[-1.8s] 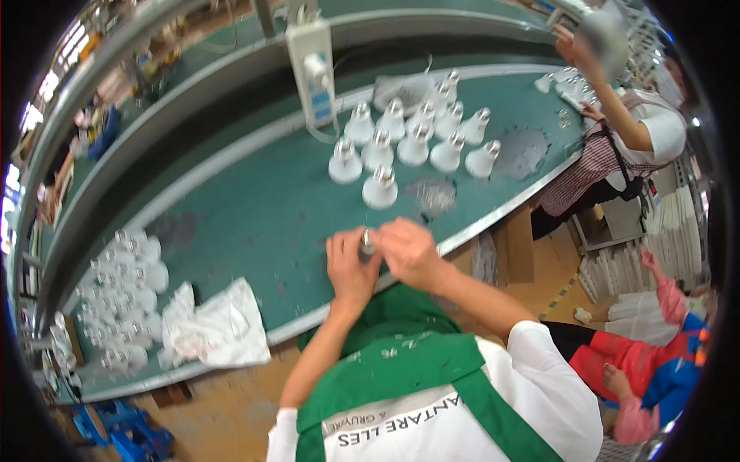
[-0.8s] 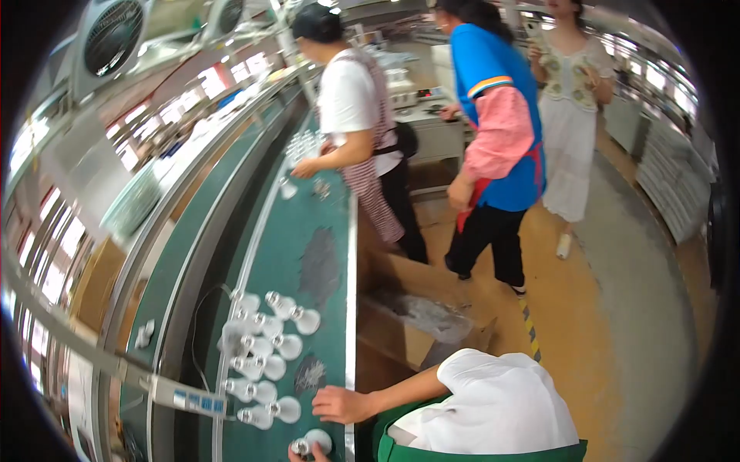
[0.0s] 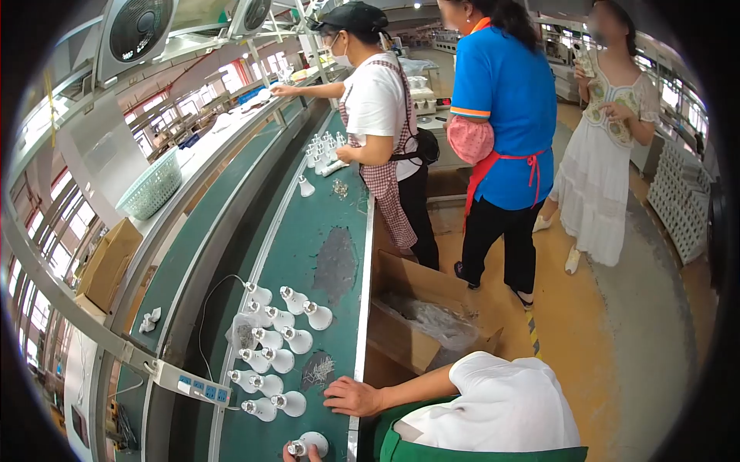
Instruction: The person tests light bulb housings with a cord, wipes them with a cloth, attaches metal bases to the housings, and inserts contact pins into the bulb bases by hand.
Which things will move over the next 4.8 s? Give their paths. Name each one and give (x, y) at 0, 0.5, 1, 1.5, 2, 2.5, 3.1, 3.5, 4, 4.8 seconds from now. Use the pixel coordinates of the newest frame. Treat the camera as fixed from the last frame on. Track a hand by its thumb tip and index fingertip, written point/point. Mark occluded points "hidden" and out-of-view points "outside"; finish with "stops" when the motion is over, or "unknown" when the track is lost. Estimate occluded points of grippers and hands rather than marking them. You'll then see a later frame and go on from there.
white bulb housing with metal base: (310, 446) (276, 443) (279, 445) (260, 442) (254, 436) (251, 425) (246, 419) stops
left hand: (308, 447)/(293, 446) (275, 446)/(258, 441) (282, 449)/(262, 440) (261, 442)/(244, 437) (252, 435)/(238, 432) (251, 424)/(234, 419) (265, 442)/(239, 439) outside outside (316, 414)/(316, 409)
right hand: (336, 411)/(328, 403) (325, 400)/(315, 389) (325, 398)/(316, 389) (325, 396)/(319, 394) (324, 396)/(316, 392) (328, 396)/(321, 393) (326, 391)/(316, 384) (321, 377)/(315, 374) (316, 377)/(314, 376) (309, 384)/(306, 381)

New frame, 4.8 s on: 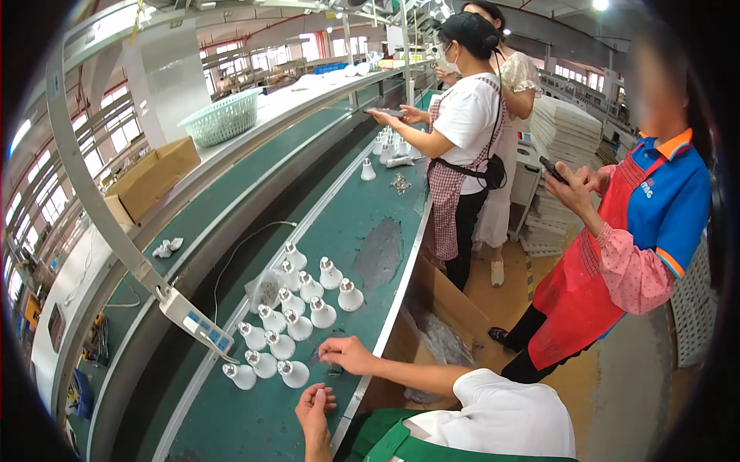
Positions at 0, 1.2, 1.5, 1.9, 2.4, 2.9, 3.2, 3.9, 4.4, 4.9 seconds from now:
left hand: (321, 390)/(321, 385) (324, 409)/(329, 411) (323, 411)/(328, 414) (326, 414)/(330, 417) (323, 408)/(331, 416) (313, 421)/(316, 423) (287, 434)/(291, 437) outside outside outside/(267, 461)
right hand: (325, 358)/(322, 354) (331, 406)/(331, 402) (330, 411)/(331, 406) (333, 413)/(335, 409) (335, 418)/(335, 415) (336, 408)/(335, 405) (323, 422)/(322, 416) (268, 432)/(269, 425) (250, 447)/(237, 444) (273, 456)/(268, 455)

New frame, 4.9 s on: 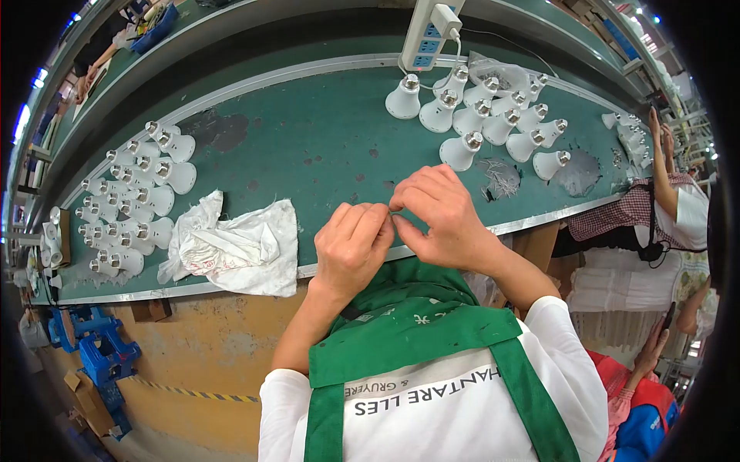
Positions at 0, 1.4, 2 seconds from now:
left hand: (380, 218)/(383, 212) (424, 230)/(436, 233) (426, 233)/(425, 243)
right hand: (402, 214)/(404, 209) (440, 240)/(441, 235) (443, 250)/(445, 242)

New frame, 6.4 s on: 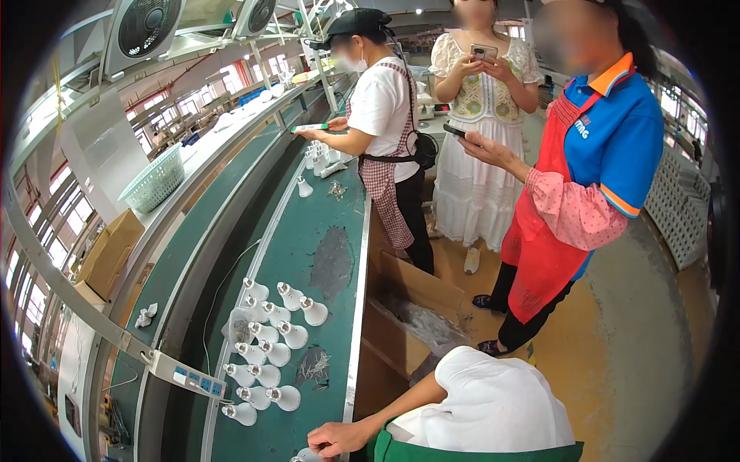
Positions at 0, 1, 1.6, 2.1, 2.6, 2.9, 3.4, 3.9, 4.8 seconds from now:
white bulb housing with metal base: (306, 456) (306, 456) (306, 456) (306, 456) (306, 456) (307, 456) (314, 448) (317, 442) (312, 441)
small metal contact pin: hidden hidden hidden hidden outside (289, 460) (290, 454) (295, 450) hidden
left hand: outside/(333, 461) outside outside outside outside outside (314, 458)/(290, 455) (316, 454)/(293, 450) (313, 445)/(291, 443)
right hand: (323, 454)/(322, 450) (328, 459)/(331, 455) outside/(335, 460) outside (306, 459)/(306, 457) (290, 456)/(290, 455) (293, 450)/(292, 449) (298, 445)/(295, 444) (299, 444)/(286, 443)

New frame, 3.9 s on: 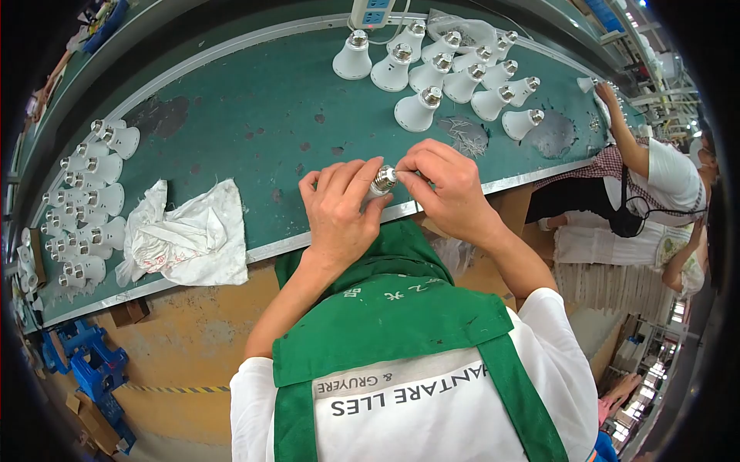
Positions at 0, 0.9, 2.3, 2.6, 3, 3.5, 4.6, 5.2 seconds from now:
white bulb housing with metal base: (382, 182) (383, 175) (379, 174) (378, 174) (380, 173) (378, 176) (552, 117) (538, 110)
left hand: (379, 197)/(378, 163) (392, 186)/(383, 154) (384, 183)/(379, 153) (384, 183)/(378, 153) (383, 182)/(378, 153) (373, 189)/(378, 152) (376, 188)/(376, 167) (233, 293)/(214, 276)
right hand: (405, 173)/(409, 170) (403, 173)/(400, 152) (400, 176)/(392, 162) (395, 173)/(393, 161) (392, 175)/(396, 158) (386, 189)/(398, 156) (553, 113)/(560, 113) (568, 121)/(580, 119)

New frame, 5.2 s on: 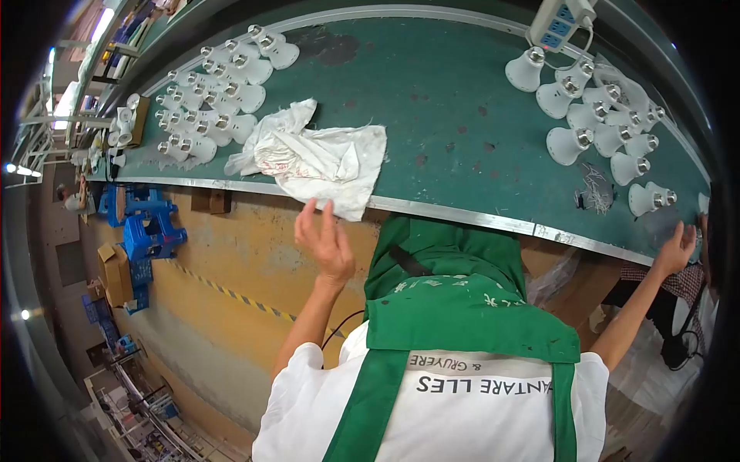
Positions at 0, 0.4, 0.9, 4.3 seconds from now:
left hand: (341, 226)/(332, 202) (337, 221)/(335, 203) (321, 210)/(330, 203) unknown
right hand: (680, 221)/(690, 224) (662, 192)/(674, 184) (643, 198)/(651, 192) unknown

